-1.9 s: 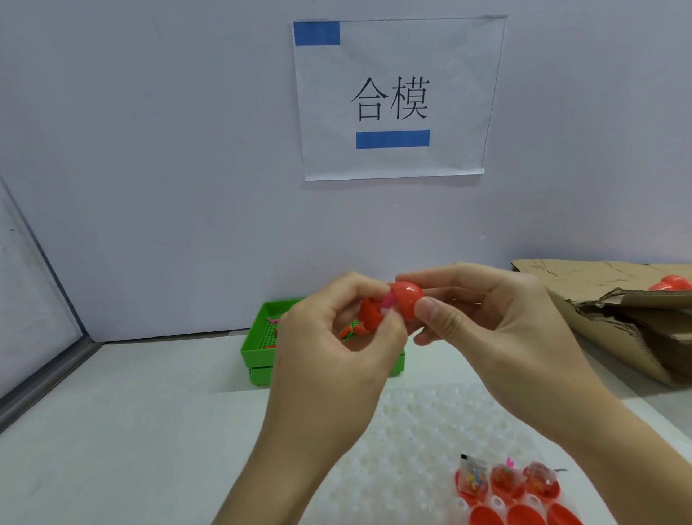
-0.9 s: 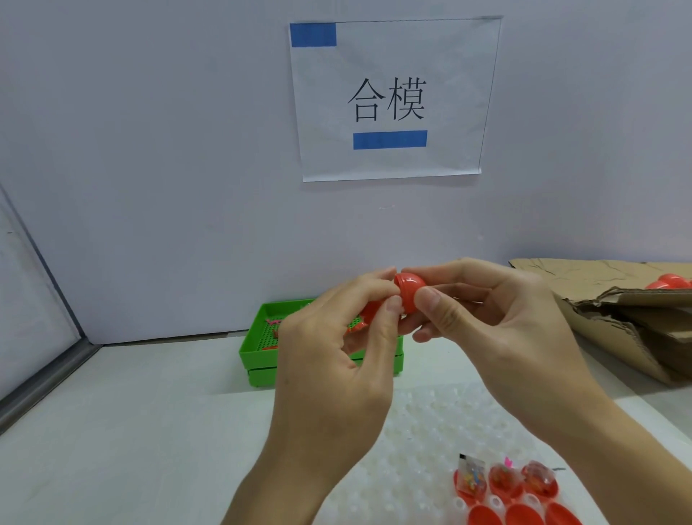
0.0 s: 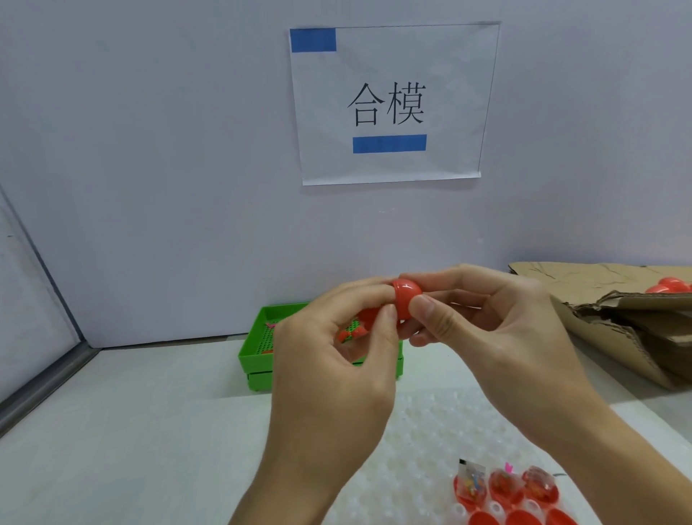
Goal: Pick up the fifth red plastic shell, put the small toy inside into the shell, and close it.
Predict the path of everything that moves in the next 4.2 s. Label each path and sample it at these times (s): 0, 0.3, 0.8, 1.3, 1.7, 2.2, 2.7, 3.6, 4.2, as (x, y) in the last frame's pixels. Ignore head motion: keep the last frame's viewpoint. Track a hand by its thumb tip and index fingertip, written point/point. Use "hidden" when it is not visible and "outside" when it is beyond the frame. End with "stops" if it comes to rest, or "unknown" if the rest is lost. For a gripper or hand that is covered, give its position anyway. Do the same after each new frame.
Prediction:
red plastic egg shell with pink toy: (398, 300) (396, 299) (399, 302) (399, 299) (393, 317) (391, 316) (382, 303) (378, 311) (399, 318)
left hand: (396, 304)/(415, 291) (411, 319)/(402, 279) (414, 325)/(402, 276) (417, 327)/(402, 279) (392, 338)/(398, 302) (398, 325)/(404, 287) (405, 320)/(394, 281) (408, 318)/(394, 287) (415, 331)/(420, 289)
right hand: (415, 304)/(398, 284) (418, 304)/(405, 282) (422, 309)/(407, 281) (423, 303)/(413, 281) (401, 315)/(390, 296) (395, 308)/(389, 297) (418, 302)/(392, 289) (401, 306)/(370, 298) (417, 285)/(370, 322)

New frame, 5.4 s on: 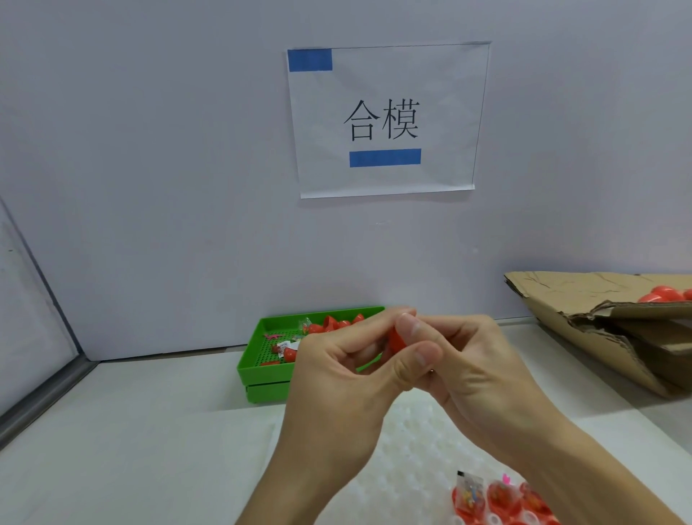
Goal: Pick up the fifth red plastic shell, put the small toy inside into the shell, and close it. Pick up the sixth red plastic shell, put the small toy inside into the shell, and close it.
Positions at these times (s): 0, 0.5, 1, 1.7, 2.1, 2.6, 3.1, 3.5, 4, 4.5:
red plastic egg shell with pink toy: (397, 341) (407, 340) (325, 307) (377, 325) (387, 325) (540, 280) (653, 283) hidden hidden hidden
red plastic egg shell with clear toy packet: (469, 502) (469, 502) (469, 502) (469, 502) (469, 502) (469, 502) (469, 502) (469, 502) (469, 502) outside
left hand: (444, 351)/(443, 310) (441, 354)/(436, 291) (320, 293)/(370, 300) (405, 340)/(391, 318) (403, 353)/(394, 313) (392, 335)/(388, 316) (381, 341)/(390, 333) (384, 352)/(395, 353) (400, 362)/(409, 363) (405, 372)/(413, 373)
right hand: (402, 306)/(365, 328) (417, 283)/(362, 339) (415, 292)/(361, 351) (383, 326)/(378, 323) (385, 320)/(372, 323) (529, 289)/(530, 277) (466, 309)/(447, 307) (458, 454)/(454, 453) (475, 523)/(460, 510) (492, 507)/(475, 510)

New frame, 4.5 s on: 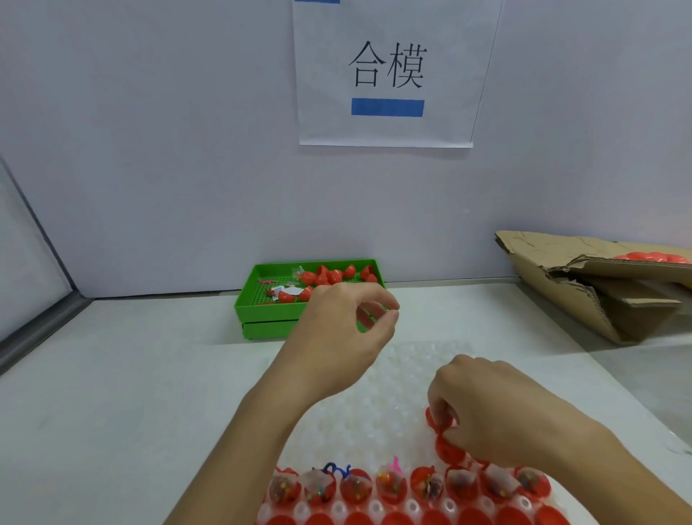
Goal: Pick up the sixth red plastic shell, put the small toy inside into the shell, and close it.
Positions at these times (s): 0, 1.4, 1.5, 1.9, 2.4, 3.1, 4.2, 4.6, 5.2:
red plastic egg shell with clear toy packet: (444, 436) (376, 324) (375, 324) (379, 321) (380, 323) (382, 324) (388, 332) (373, 300) (377, 277)
left hand: (396, 306)/(402, 308) (384, 334)/(372, 314) (388, 333)/(371, 314) (388, 329)/(371, 310) (393, 331)/(375, 310) (393, 336)/(377, 312) (398, 343)/(387, 316) (383, 313)/(367, 294) (375, 283)/(375, 269)
right hand: (459, 420)/(445, 423) (366, 300)/(357, 283) (379, 291)/(367, 284) (367, 296)/(363, 294) (381, 299)/(375, 295) (390, 299)/(365, 292) (367, 305)/(358, 309) (406, 271)/(381, 290) (396, 275)/(384, 260)

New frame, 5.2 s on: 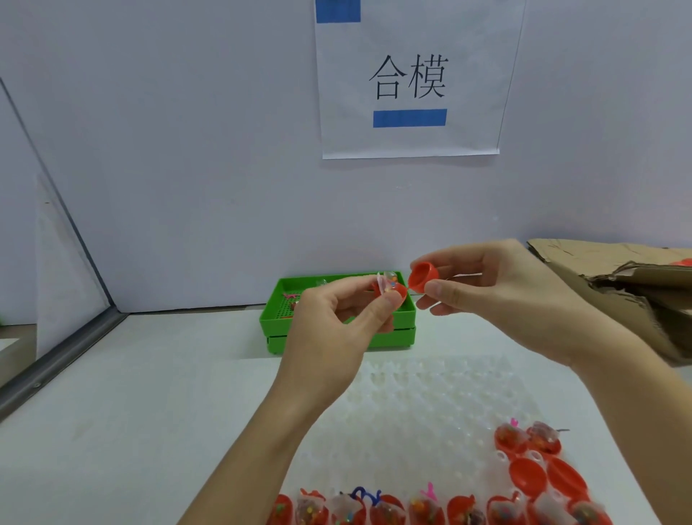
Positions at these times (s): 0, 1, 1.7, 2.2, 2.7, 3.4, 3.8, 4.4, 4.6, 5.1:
left hand: (403, 292)/(402, 278) (387, 285)/(388, 285) (394, 287)/(403, 297) (404, 293)/(405, 293) (410, 293)/(394, 279) (409, 285)/(404, 282) (411, 306)/(402, 273) (413, 308)/(403, 269) (413, 307)/(403, 264) (408, 301)/(402, 261)
right hand: (425, 284)/(411, 269) (428, 285)/(412, 263) (424, 292)/(409, 266) (418, 301)/(401, 271) (416, 301)/(399, 271) (416, 307)/(408, 275) (415, 307)/(410, 273) (414, 296)/(404, 277) (411, 290)/(403, 267) (402, 294)/(399, 271)

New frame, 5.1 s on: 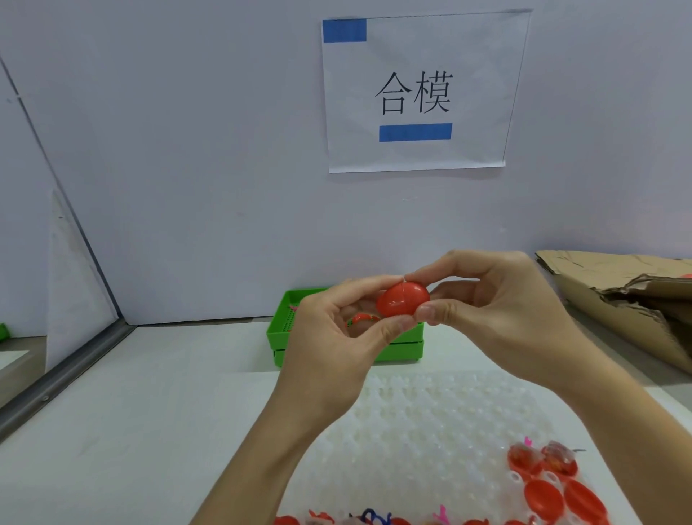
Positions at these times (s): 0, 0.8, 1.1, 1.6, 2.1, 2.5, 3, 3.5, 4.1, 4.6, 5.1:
red plastic egg shell with clear toy packet: (403, 300) (397, 304) (395, 309) (386, 296) (391, 304) (398, 300) (392, 301) (405, 303) (404, 298) (403, 293) (380, 304)
left hand: (418, 317)/(411, 277) (397, 319)/(404, 285) (389, 317)/(406, 287) (406, 300)/(407, 286) (405, 315)/(394, 299) (400, 311)/(407, 278) (397, 305)/(410, 262) (406, 279)/(400, 258) (403, 293)/(405, 270) (421, 309)/(425, 277) (417, 313)/(395, 295)
right hand: (412, 310)/(408, 287) (407, 312)/(402, 298) (403, 315)/(398, 305) (403, 296)/(383, 273) (373, 322)/(370, 314) (388, 314)/(368, 303) (397, 260)/(360, 293) (404, 264)/(362, 284) (392, 278)/(360, 288) (414, 250)/(355, 309) (383, 297)/(383, 282)

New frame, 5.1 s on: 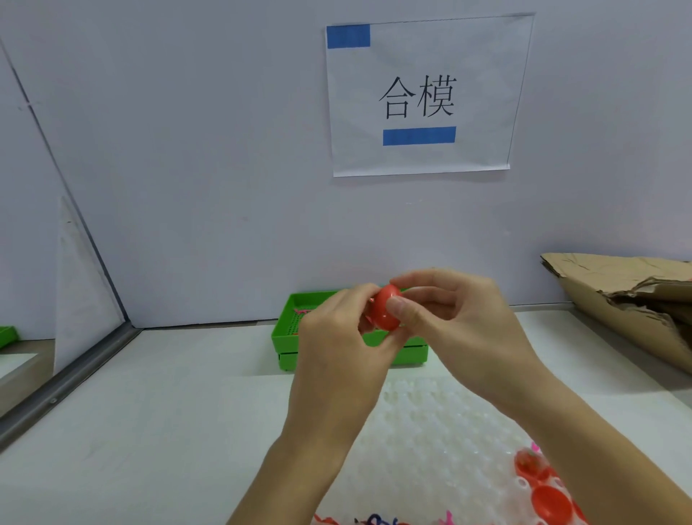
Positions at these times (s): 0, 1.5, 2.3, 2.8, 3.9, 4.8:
red plastic egg shell with clear toy packet: (385, 307) (397, 280) (402, 296) (403, 314) (398, 299) (391, 306)
left hand: (422, 317)/(400, 299) (412, 291)/(401, 250) (417, 316)/(405, 272) (395, 312)/(409, 304) (436, 305)/(411, 291) (404, 316)/(410, 308)
right hand: (387, 301)/(388, 286) (420, 278)/(388, 259) (432, 291)/(411, 286) (409, 307)/(408, 301) (416, 275)/(395, 286) (400, 288)/(398, 312)

